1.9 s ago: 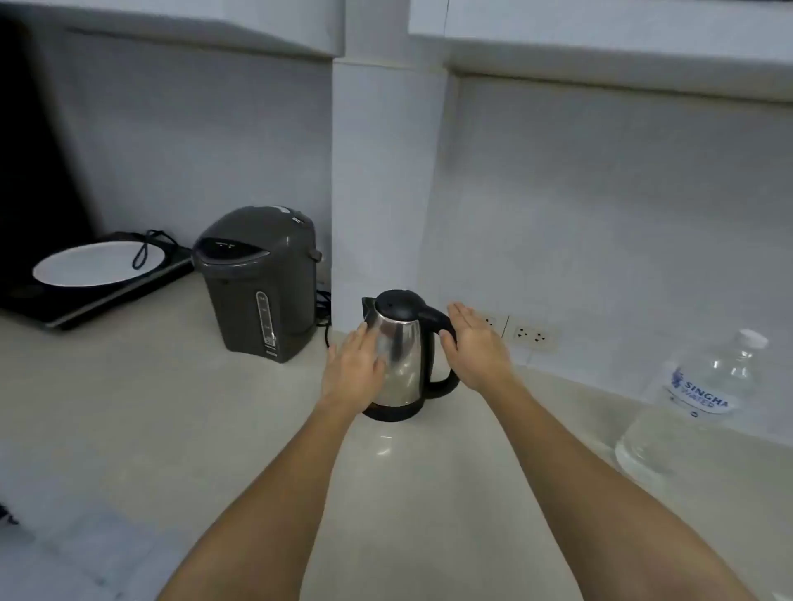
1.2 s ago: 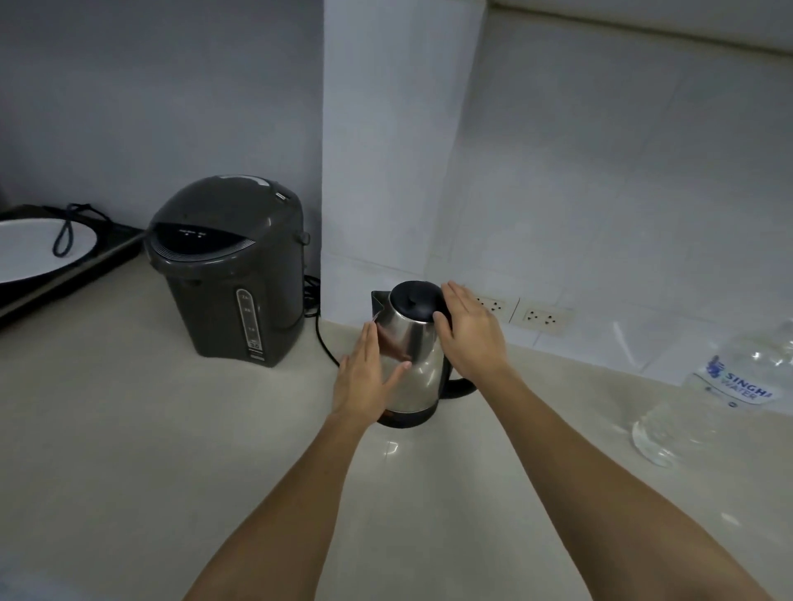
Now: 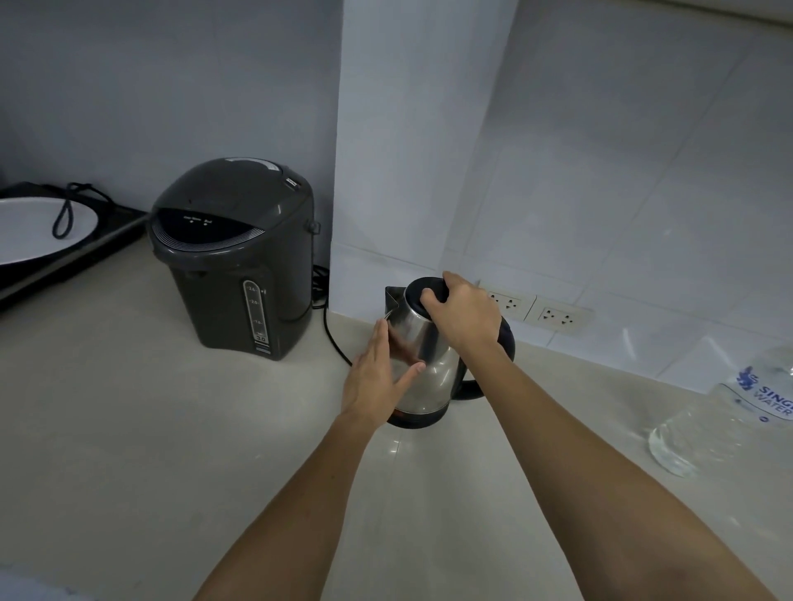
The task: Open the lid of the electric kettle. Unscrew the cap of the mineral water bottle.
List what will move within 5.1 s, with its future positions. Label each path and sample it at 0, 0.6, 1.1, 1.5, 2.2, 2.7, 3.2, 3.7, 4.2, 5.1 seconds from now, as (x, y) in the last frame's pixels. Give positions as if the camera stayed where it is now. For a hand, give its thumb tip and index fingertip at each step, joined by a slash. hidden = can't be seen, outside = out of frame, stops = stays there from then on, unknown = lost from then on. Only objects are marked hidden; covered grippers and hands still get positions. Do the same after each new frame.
steel electric kettle with black lid: (421, 356) (423, 353) (424, 352) (427, 354) (424, 352) (423, 350) (450, 335) (554, 399) (585, 455) (581, 467)
left hand: (423, 361)/(380, 315) (422, 363)/(382, 316) (423, 363)/(388, 316) (423, 363)/(390, 317) (425, 363)/(387, 315) (418, 356)/(383, 319) (450, 346)/(411, 304) (584, 428)/(536, 377) (630, 498)/(572, 436) (628, 517)/(572, 456)
right hand: (431, 287)/(445, 295) (441, 287)/(447, 293) (513, 278)/(501, 254) (536, 322)/(513, 299) (487, 367)/(507, 342) (491, 362)/(502, 344) (529, 354)/(541, 336) (665, 438)/(678, 418) (712, 508)/(718, 483) (708, 524)/(714, 494)

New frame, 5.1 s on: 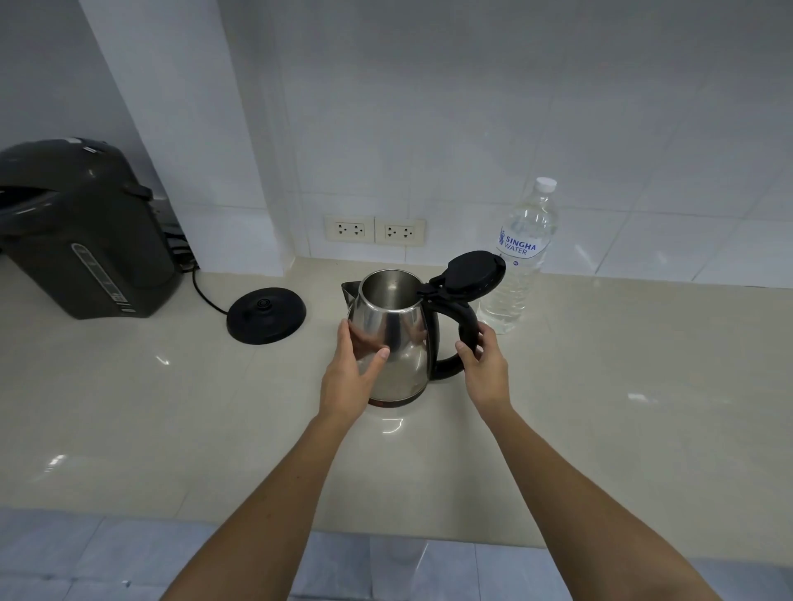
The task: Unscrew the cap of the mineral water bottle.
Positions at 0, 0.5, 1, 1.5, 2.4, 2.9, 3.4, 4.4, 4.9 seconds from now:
clear plastic water bottle: (520, 254) (520, 254) (520, 254) (520, 254) (520, 254) (519, 255) (529, 256) (587, 335) (512, 391)
white bottle cap: (545, 185) (545, 185) (545, 185) (545, 185) (545, 185) (545, 183) (549, 190) (620, 227) (547, 289)
left hand: (385, 348)/(350, 318) (384, 348)/(355, 322) (372, 336)/(346, 304) (438, 269)/(440, 236) (544, 278)/(504, 252) (546, 265)/(493, 239) (554, 264)/(501, 239) (623, 338)/(561, 298) (546, 404)/(494, 352)
right hand: (459, 344)/(469, 323) (464, 346)/(472, 318) (483, 345)/(487, 324) (559, 287)/(550, 265) (609, 222)/(595, 206) (546, 185)/(538, 171) (542, 197)/(539, 183) (606, 239)/(595, 216) (525, 304)/(520, 275)

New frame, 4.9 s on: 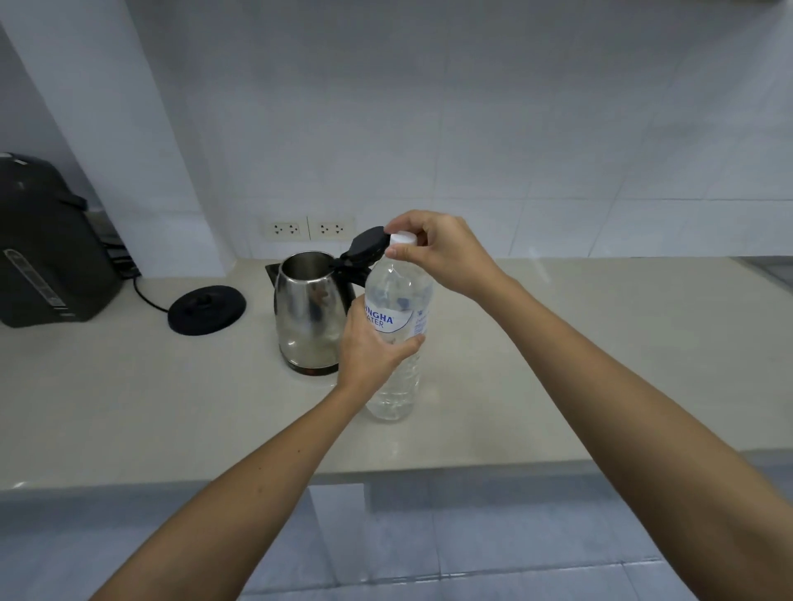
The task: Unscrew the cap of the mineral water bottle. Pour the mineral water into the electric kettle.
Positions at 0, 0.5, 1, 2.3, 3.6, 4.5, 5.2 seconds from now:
clear plastic water bottle: (396, 328) (385, 340) (385, 339) (384, 337) (355, 338) (192, 275) (215, 279)
white bottle cap: (403, 239) (388, 255) (382, 254) (436, 267) (452, 401) stops
left hand: (424, 336)/(383, 301) (414, 350)/(366, 304) (415, 343)/(362, 299) (418, 357)/(356, 312) (391, 354)/(327, 315) (222, 289)/(175, 232) (235, 294)/(214, 233)
right hand: (385, 250)/(385, 231) (367, 268)/(386, 254) (371, 266)/(386, 254) (429, 276)/(441, 261) (438, 343)/(436, 347) (381, 278)/(412, 234) (373, 277)/(378, 227)

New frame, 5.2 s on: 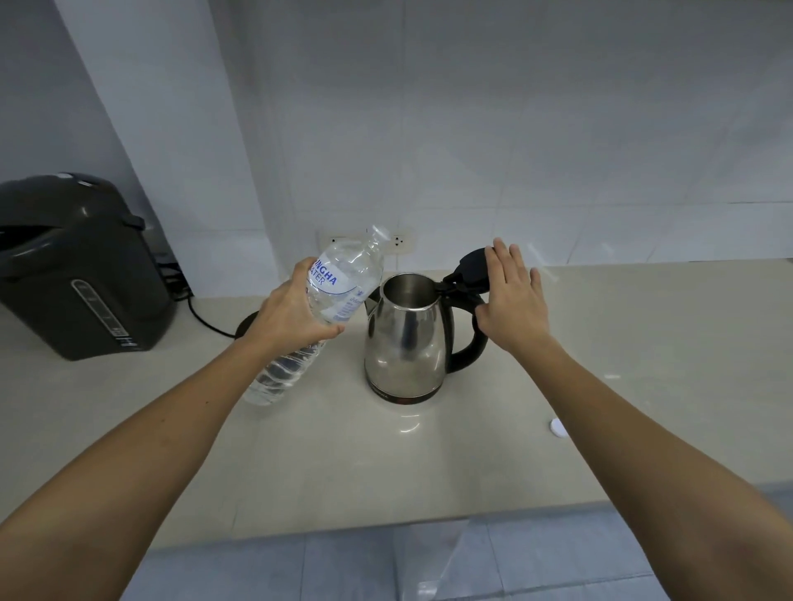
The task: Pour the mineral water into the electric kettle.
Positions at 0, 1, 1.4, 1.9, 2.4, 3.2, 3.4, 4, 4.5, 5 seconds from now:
clear plastic water bottle: (320, 310) (304, 298) (303, 295) (296, 290) (286, 271) (281, 263) (280, 263) (273, 262) (273, 274) (296, 291)
left hand: (345, 327)/(318, 261) (319, 321)/(313, 249) (318, 324)/(318, 250) (310, 321)/(315, 244) (301, 307)/(307, 230) (295, 297)/(305, 219) (293, 296)/(304, 218) (284, 296)/(300, 217) (283, 305)/(302, 230) (307, 319)/(302, 243)

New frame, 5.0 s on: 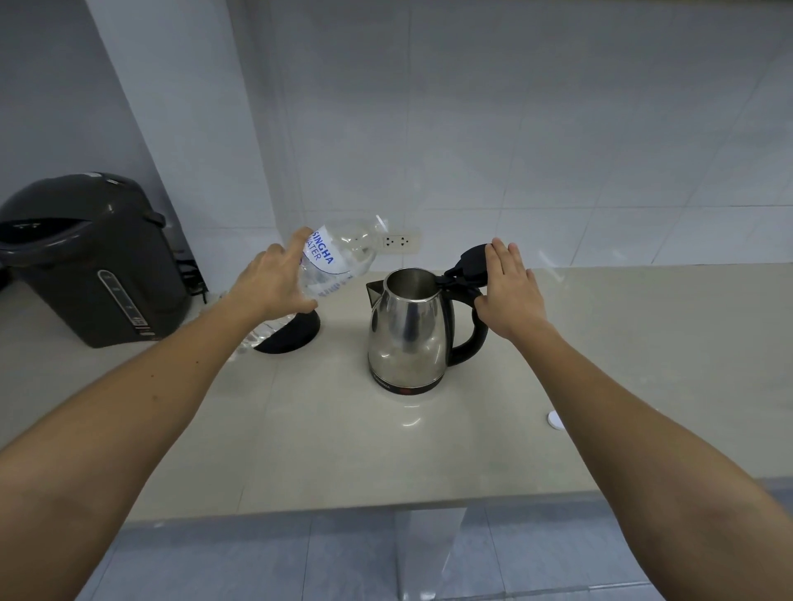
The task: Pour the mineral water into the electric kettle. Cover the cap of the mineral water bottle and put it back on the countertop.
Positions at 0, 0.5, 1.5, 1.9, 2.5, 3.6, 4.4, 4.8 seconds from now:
clear plastic water bottle: (304, 280) (319, 310) (498, 353) (495, 356) (519, 365) (512, 366) stops
white bottle cap: (555, 420) (555, 420) (555, 420) (560, 383) (570, 314) (542, 262) (526, 282) (527, 280)
left hand: (313, 306)/(310, 235) (354, 310)/(292, 260) (532, 371)/(463, 319) (532, 376)/(459, 331) (551, 340)/(477, 290) (544, 336)/(496, 287) (543, 354)/(484, 294) (543, 354)/(483, 295)
right hand: (487, 293)/(495, 244) (491, 296)/(495, 242) (561, 424)/(554, 391) (560, 423)/(542, 408) (560, 319)/(548, 308) (553, 264)/(526, 250) (531, 290)/(503, 282) (528, 291)/(501, 273)

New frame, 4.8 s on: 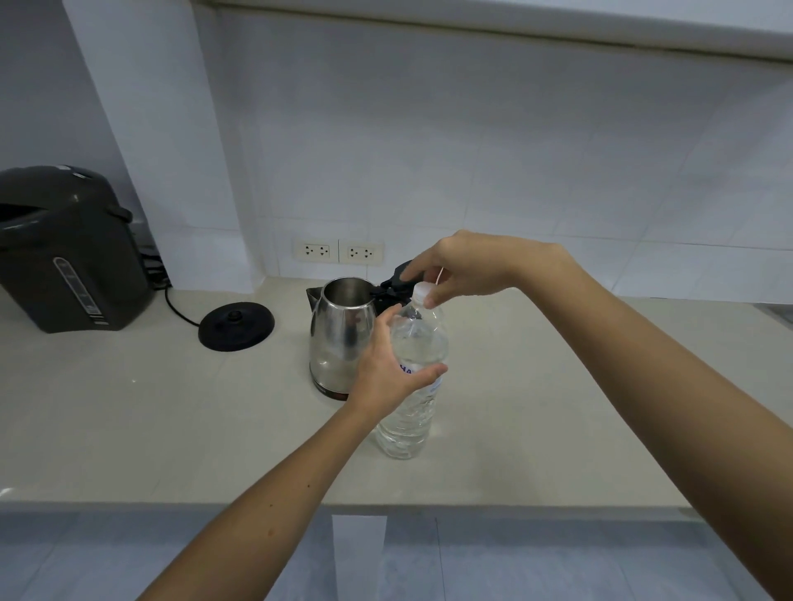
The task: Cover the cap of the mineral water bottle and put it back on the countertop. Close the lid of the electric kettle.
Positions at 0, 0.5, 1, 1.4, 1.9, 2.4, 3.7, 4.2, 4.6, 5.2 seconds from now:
clear plastic water bottle: (411, 373) (411, 376) (411, 375) (412, 375) (413, 372) (433, 365) (502, 268) stops
white bottle cap: (424, 292) (423, 293) (422, 294) (426, 292) (429, 295) (452, 288) (514, 214) (517, 212) stops
left hand: (445, 365)/(399, 306) (445, 366)/(397, 306) (443, 367)/(397, 308) (445, 371)/(396, 303) (430, 424)/(402, 368) (448, 413)/(419, 365) (514, 297)/(481, 282) (501, 295)/(481, 279) (482, 294)/(475, 274) (358, 341)/(357, 323)
right hand: (423, 304)/(406, 285) (410, 297)/(433, 289) (417, 299)/(432, 296) (418, 296)/(423, 292) (410, 327)/(415, 301) (431, 327)/(439, 297) (510, 233)/(509, 222) (513, 230)/(515, 210) (525, 249)/(534, 228) (446, 284)/(440, 274)

